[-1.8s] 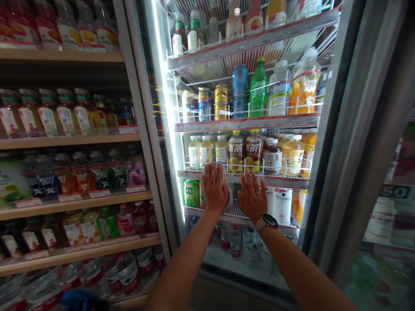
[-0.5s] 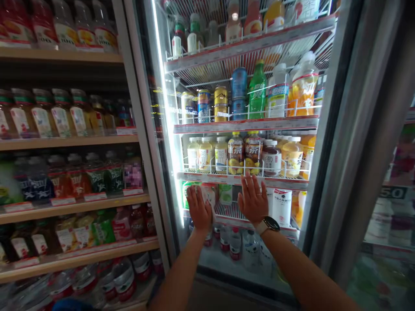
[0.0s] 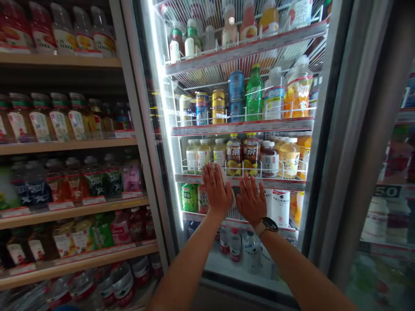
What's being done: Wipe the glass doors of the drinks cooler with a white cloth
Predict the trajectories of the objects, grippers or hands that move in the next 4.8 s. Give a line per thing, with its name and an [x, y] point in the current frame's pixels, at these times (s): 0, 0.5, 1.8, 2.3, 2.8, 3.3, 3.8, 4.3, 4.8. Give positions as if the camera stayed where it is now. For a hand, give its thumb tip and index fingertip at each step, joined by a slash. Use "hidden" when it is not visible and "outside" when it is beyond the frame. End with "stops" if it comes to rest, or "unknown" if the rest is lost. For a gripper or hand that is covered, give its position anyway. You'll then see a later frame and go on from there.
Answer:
white cloth: [219, 184] [220, 212] [221, 177] [218, 211] [225, 181] [222, 204] [226, 191] [255, 202] [263, 172]
left hand: [226, 184]/[216, 169] [227, 215]/[227, 201] [228, 183]/[227, 166] [224, 215]/[226, 202] [234, 186]/[235, 171] [229, 209]/[232, 196] [233, 195]/[237, 180] [260, 207]/[268, 193] [268, 183]/[275, 165]
right hand: [238, 194]/[240, 179] [238, 194]/[240, 178] [238, 194]/[240, 178] [238, 194]/[240, 178] [238, 194]/[239, 177] [238, 194]/[240, 177] [253, 197]/[251, 179] [278, 196]/[287, 180] [278, 197]/[287, 180]

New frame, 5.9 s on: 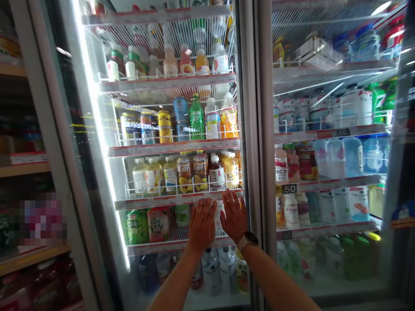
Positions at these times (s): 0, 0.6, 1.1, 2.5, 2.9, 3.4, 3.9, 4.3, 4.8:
white cloth: [206, 214] [199, 188] [199, 237] [205, 210] [203, 235] [225, 194] [224, 192] [222, 213] [202, 199]
left hand: [212, 220]/[215, 205] [206, 197]/[209, 181] [205, 241]/[210, 227] [211, 214]/[214, 199] [209, 239]/[216, 225] [234, 201]/[232, 184] [198, 205]/[197, 187] [182, 216]/[181, 200] [183, 217]/[183, 200]
right hand: [222, 210]/[224, 194] [222, 210]/[223, 194] [222, 210]/[225, 194] [223, 211]/[225, 194] [223, 210]/[225, 194] [236, 210]/[238, 190] [215, 200]/[219, 178] [219, 221]/[214, 206] [200, 207]/[192, 193]

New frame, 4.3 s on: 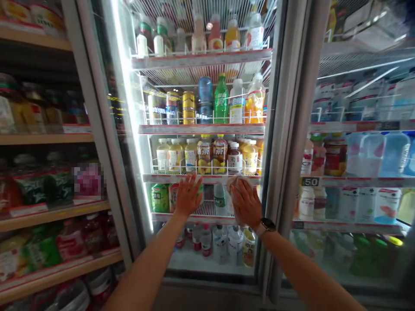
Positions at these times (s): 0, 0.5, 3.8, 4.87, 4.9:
white cloth: [238, 194] [222, 178] [190, 296] [158, 214] [159, 211]
left hand: [200, 192]/[201, 178] [202, 193]/[202, 179] [153, 240]/[154, 226] [142, 192]/[132, 177] [142, 192]/[132, 177]
right hand: [235, 200]/[231, 187] [219, 185]/[212, 172] [190, 283]/[187, 279] [161, 221]/[148, 214] [161, 218]/[148, 211]

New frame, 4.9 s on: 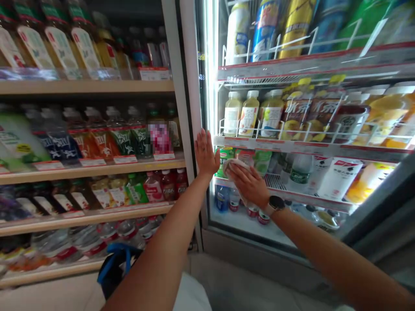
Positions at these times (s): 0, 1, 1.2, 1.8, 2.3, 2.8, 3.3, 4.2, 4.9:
white cloth: [237, 172] [230, 131] [223, 145] [227, 140] [232, 163] [230, 171] [232, 141] [231, 156] [227, 147]
right hand: [238, 180]/[227, 170] [227, 142]/[216, 128] [223, 151]/[211, 138] [229, 148]/[216, 133] [231, 165]/[217, 155] [230, 177]/[219, 167] [229, 150]/[220, 136] [229, 162]/[220, 149] [224, 156]/[215, 142]

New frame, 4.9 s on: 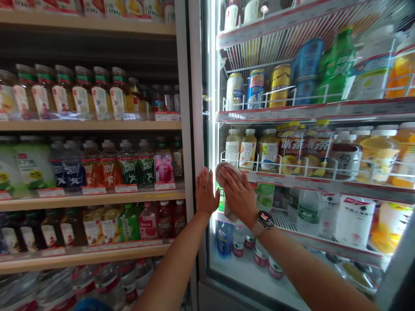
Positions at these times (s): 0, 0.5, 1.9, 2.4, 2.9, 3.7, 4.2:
white cloth: [228, 181] [238, 217] [239, 192] [240, 215] [253, 189] [252, 192] [247, 221]
left hand: [219, 188]/[211, 172] [218, 188]/[211, 171] [217, 187]/[210, 172] [229, 202]/[226, 186] stops
right hand: [226, 189]/[217, 174] [240, 222]/[226, 211] [236, 198]/[226, 185] [240, 223]/[229, 213] [253, 199]/[243, 184] [249, 203]/[241, 188] [249, 229]/[237, 217]

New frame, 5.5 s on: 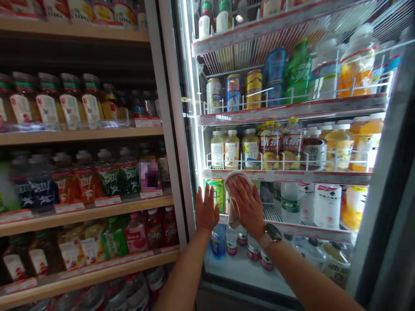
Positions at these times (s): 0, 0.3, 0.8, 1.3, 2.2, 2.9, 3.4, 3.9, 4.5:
white cloth: [237, 190] [236, 215] [236, 190] [242, 232] [236, 217] [246, 220] [266, 198] [265, 206] [254, 216]
right hand: [233, 199]/[229, 182] [235, 223]/[227, 209] [234, 201]/[228, 184] [243, 239]/[233, 226] [235, 223]/[227, 209] [242, 227]/[235, 212] [259, 207]/[257, 189] [260, 214]/[257, 197] [252, 224]/[244, 208]

